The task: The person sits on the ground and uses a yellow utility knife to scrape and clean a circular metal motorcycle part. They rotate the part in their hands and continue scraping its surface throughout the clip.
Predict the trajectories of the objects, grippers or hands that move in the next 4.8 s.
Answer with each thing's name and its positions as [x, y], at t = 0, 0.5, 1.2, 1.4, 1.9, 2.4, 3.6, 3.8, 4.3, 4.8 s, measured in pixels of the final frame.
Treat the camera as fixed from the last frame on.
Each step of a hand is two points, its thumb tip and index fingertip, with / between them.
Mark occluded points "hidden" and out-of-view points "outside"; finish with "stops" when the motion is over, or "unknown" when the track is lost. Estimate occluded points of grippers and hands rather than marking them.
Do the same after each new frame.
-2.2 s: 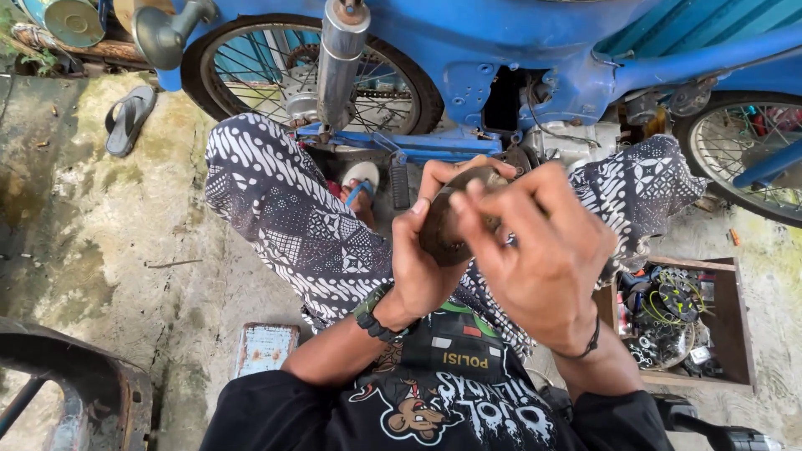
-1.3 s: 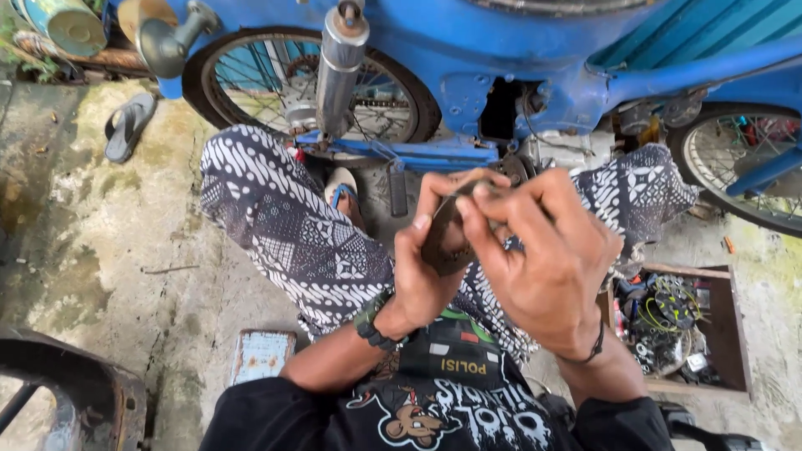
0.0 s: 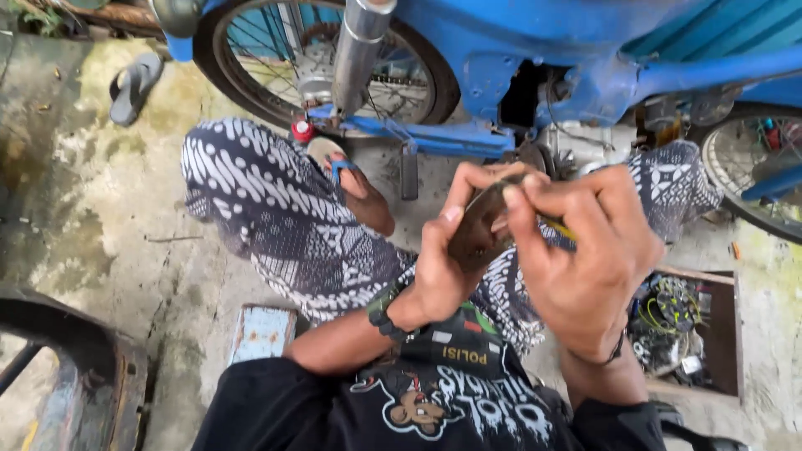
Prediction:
round metal clutch plate: [484, 223] [488, 226] [484, 222] [485, 225] [489, 229] [488, 231] [493, 238] stops
yellow utility knife: [551, 223] [550, 220] hidden hidden hidden hidden [574, 238] [577, 237] [584, 236] [561, 246]
left hand: [458, 208]/[507, 196] [460, 207]/[502, 195] [453, 204]/[499, 198] [457, 207]/[507, 200] [458, 212]/[503, 203] [458, 214]/[504, 202] [462, 221]/[522, 203] [465, 220]/[516, 205] [467, 224]/[508, 221] [462, 221]/[516, 207]
right hand: [512, 182]/[535, 204] [515, 190]/[541, 205] [501, 191]/[519, 198] [488, 208]/[516, 215] [497, 203]/[524, 209] [502, 203]/[520, 211] [494, 220]/[526, 226] [502, 208]/[530, 217] [507, 210]/[530, 222] [488, 224]/[509, 224]

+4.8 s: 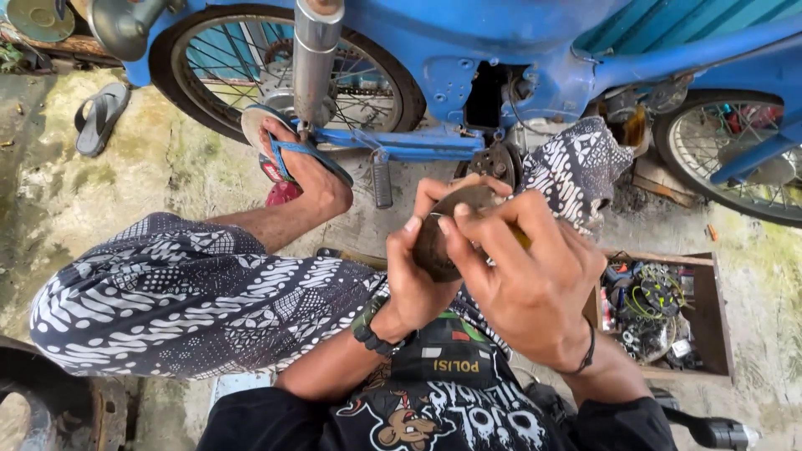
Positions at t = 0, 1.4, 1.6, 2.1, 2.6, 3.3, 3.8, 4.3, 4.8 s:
round metal clutch plate: [454, 231] [444, 206] [447, 189] [467, 115] [409, 134] [446, 191] [434, 196] [427, 194] [426, 199]
yellow utility knife: [516, 234] [562, 218] [537, 212] [546, 192] [479, 196] [466, 224] [448, 221] [431, 221] [427, 235]
left hand: [417, 218]/[471, 200] [395, 191]/[470, 150] [399, 175]/[469, 133] [401, 94]/[491, 37] [350, 113]/[429, 60] [402, 170]/[463, 146] [387, 177]/[446, 158] [379, 180]/[425, 173] [374, 191]/[417, 189]
right hand: [443, 218]/[464, 217] [544, 209]/[540, 177] [520, 211]/[525, 170] [521, 190]/[534, 151] [467, 223]/[487, 152] [452, 235]/[472, 226] [434, 235]/[457, 225] [421, 245]/[444, 233] [421, 254]/[435, 237]

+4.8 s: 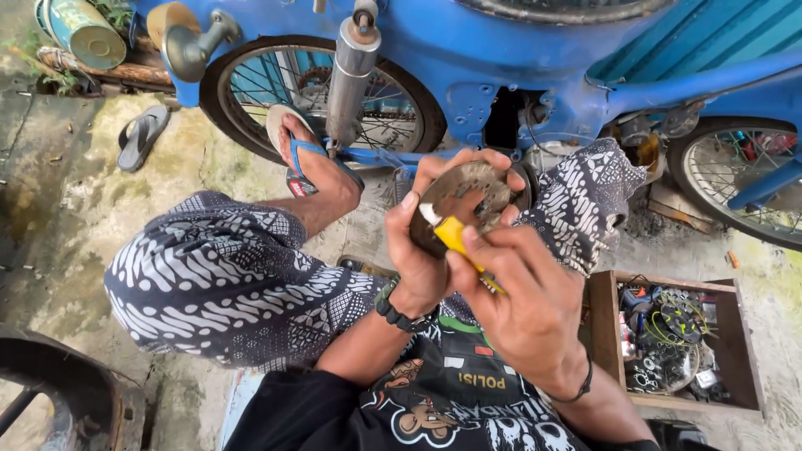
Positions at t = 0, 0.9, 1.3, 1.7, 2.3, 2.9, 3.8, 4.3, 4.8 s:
round metal clutch plate: [459, 207] [457, 268] [467, 351] [456, 423] outside outside outside outside outside
yellow utility knife: [457, 241] [474, 288] [469, 382] outside outside outside outside outside outside
left hand: [412, 198]/[450, 198] [402, 254]/[461, 233] [396, 325]/[470, 317] [385, 399]/[444, 402] outside outside outside outside outside
right hand: [452, 258]/[465, 243] [452, 313]/[478, 301] [456, 400]/[483, 389] outside outside outside outside outside outside

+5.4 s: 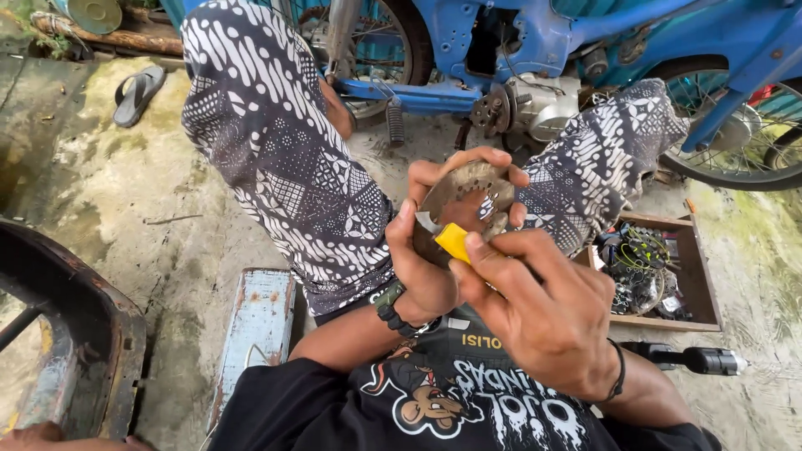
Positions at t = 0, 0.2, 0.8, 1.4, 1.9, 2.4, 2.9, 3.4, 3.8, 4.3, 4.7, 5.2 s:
round metal clutch plate: [464, 210] [465, 215] [464, 214] [465, 222] [466, 228] [466, 230] [462, 233] [464, 231] [460, 230] [457, 230] [457, 209] [453, 196]
yellow utility knife: [456, 243] [463, 249] [474, 235] [470, 244] [477, 250] [480, 251] [470, 255] [471, 254] [489, 242] [488, 236] [469, 233] [470, 216]
left hand: [409, 201]/[449, 200] [412, 206]/[449, 208] [406, 212]/[451, 200] [413, 215]/[449, 211] [415, 219]/[453, 216] [413, 222]/[452, 218] [409, 227]/[449, 222] [411, 228]/[450, 221] [408, 225]/[451, 216] [411, 222]/[447, 208] [406, 206]/[442, 200] [408, 192]/[442, 186]
right hand: [454, 264]/[471, 242] [458, 267]/[477, 251] [461, 262]/[484, 248] [461, 265]/[489, 256] [469, 265]/[490, 258] [473, 263]/[492, 258] [460, 275]/[485, 261] [461, 277]/[487, 258] [479, 257]/[503, 252] [475, 247]/[497, 240] [464, 252]/[483, 235] [460, 234]/[485, 225]

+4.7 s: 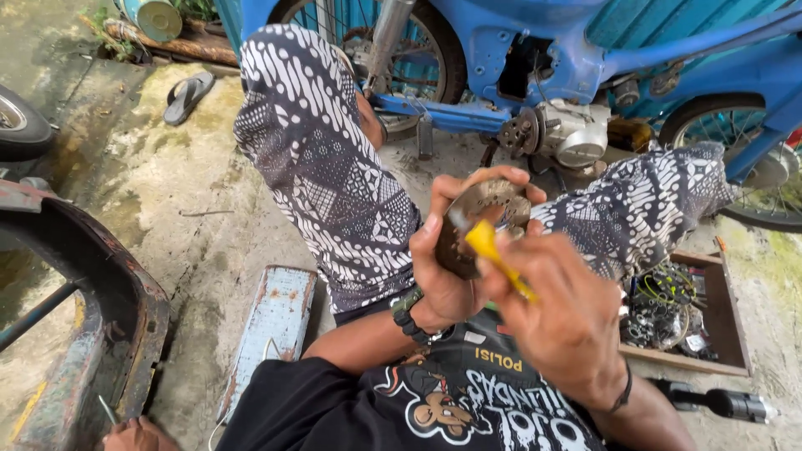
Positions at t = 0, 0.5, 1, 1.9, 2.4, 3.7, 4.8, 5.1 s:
round metal clutch plate: [482, 225] [479, 213] [477, 217] [477, 213] [472, 207] [471, 136] [474, 81] [478, 64]
yellow utility knife: [491, 249] [493, 233] [501, 228] [501, 226] [480, 234] [490, 157] [518, 74] [517, 41]
left hand: [434, 218]/[468, 216] [436, 206]/[469, 203] [438, 210]/[467, 206] [430, 206]/[464, 204] [417, 205]/[454, 192] [427, 133]/[458, 128] [442, 74]/[479, 48] [442, 52]/[488, 34]
right hand: [485, 267]/[505, 252] [483, 250]/[508, 243] [488, 237]/[512, 235] [489, 239]/[510, 227] [473, 256]/[497, 238] [484, 176]/[504, 160] [506, 74]/[507, 55] [514, 37]/[508, 28]

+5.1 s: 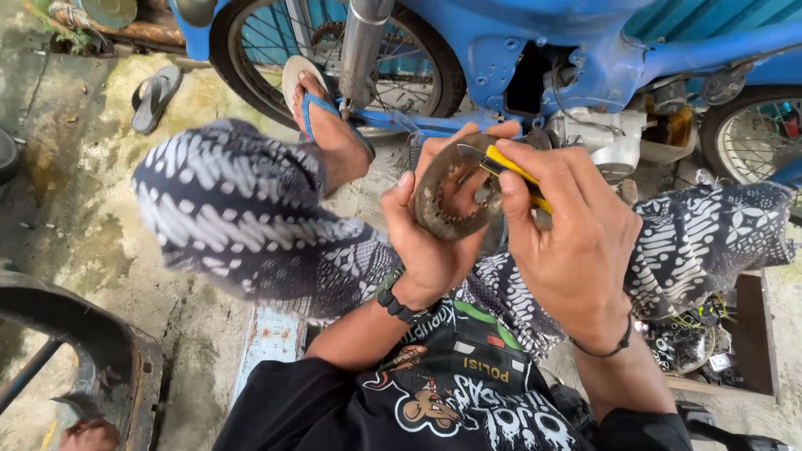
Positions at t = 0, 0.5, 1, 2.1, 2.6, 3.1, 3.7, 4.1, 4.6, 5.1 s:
round metal clutch plate: [460, 187] [484, 130] [525, 108] [503, 150] [500, 157] stops
yellow utility knife: [514, 172] [491, 124] [533, 103] [519, 139] [505, 158] [503, 166] [510, 147] [500, 157] [513, 146] [509, 147]
left hand: [408, 172]/[475, 140] [434, 117]/[487, 108] [469, 91]/[539, 85] [417, 114]/[529, 124] [408, 124]/[531, 123] [405, 125]/[519, 133] [403, 124]/[518, 136] [400, 128]/[513, 144] stops
right hand: [509, 172]/[501, 145] [467, 140]/[518, 141] [511, 102]/[551, 112] [485, 150]/[540, 152] [469, 157]/[525, 171] [465, 163]/[518, 174] [475, 149]/[528, 158] [462, 161]/[516, 167] [484, 143]/[532, 161] [476, 148]/[532, 164]

